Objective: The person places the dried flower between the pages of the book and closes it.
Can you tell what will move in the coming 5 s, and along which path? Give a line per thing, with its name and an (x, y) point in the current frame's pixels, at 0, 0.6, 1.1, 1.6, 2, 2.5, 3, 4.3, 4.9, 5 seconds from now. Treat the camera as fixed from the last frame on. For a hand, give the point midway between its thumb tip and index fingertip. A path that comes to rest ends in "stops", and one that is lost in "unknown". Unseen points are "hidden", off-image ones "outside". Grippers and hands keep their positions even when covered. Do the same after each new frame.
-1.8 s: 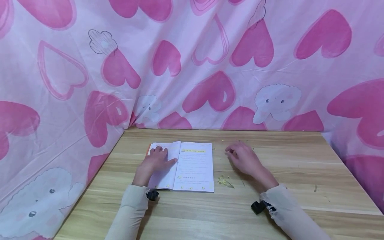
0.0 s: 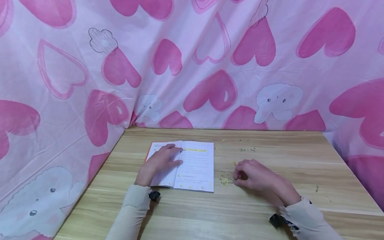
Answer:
branched yellow dried flower sprig: (226, 181) (225, 181) (224, 181) (224, 181) (223, 176) (219, 166) (205, 162) (192, 160) stops
left hand: (181, 156) (181, 160) (182, 160) (181, 160) (182, 160) (182, 160) (182, 160) (180, 156) (200, 165) (207, 175)
right hand: (237, 183) (238, 183) (237, 182) (235, 180) (235, 176) (233, 166) (218, 163) (208, 155) stops

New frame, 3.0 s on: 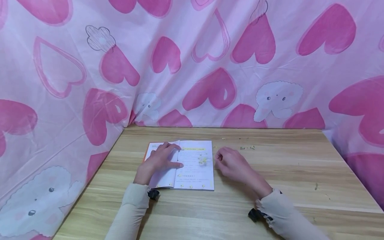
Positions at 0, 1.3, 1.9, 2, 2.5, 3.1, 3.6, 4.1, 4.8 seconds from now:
branched yellow dried flower sprig: (205, 161) (191, 159) (191, 159) (191, 159) (191, 159) (191, 159) hidden hidden hidden
left hand: (181, 158) (179, 155) (200, 164) (206, 174) (209, 182) (210, 175) (200, 163) (193, 149) (165, 142)
right hand: (217, 162) (207, 154) (209, 153) (209, 153) (209, 154) (216, 148) (212, 151) stops

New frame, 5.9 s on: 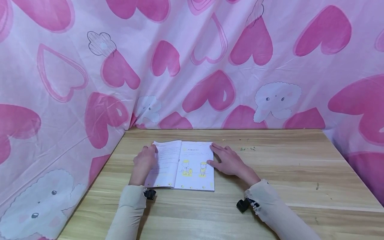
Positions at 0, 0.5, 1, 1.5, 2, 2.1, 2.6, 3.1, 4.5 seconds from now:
single-stem yellow dried flower: hidden hidden hidden hidden (236, 164) (236, 164) (234, 163) (227, 155) (224, 161)
left hand: (155, 156) (162, 153) (174, 153) (178, 156) stops
right hand: (209, 155) (209, 155) (209, 155) (217, 148) (235, 157) (237, 160) (238, 168) (234, 161) (236, 162)

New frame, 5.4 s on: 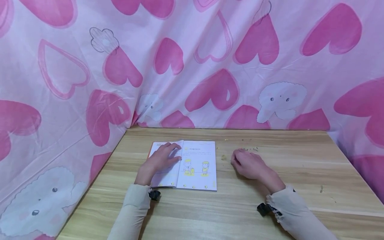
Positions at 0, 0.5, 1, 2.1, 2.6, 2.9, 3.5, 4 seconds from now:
orange-covered book: (181, 165) (181, 165) (181, 165) (181, 165) (182, 164) (183, 162) (196, 166) (197, 165)
single-stem yellow dried flower: (224, 158) (207, 153) (197, 152) (198, 156) (198, 156) (198, 156) (198, 156) hidden
right hand: (235, 164) (215, 162) (201, 161) (213, 150) stops

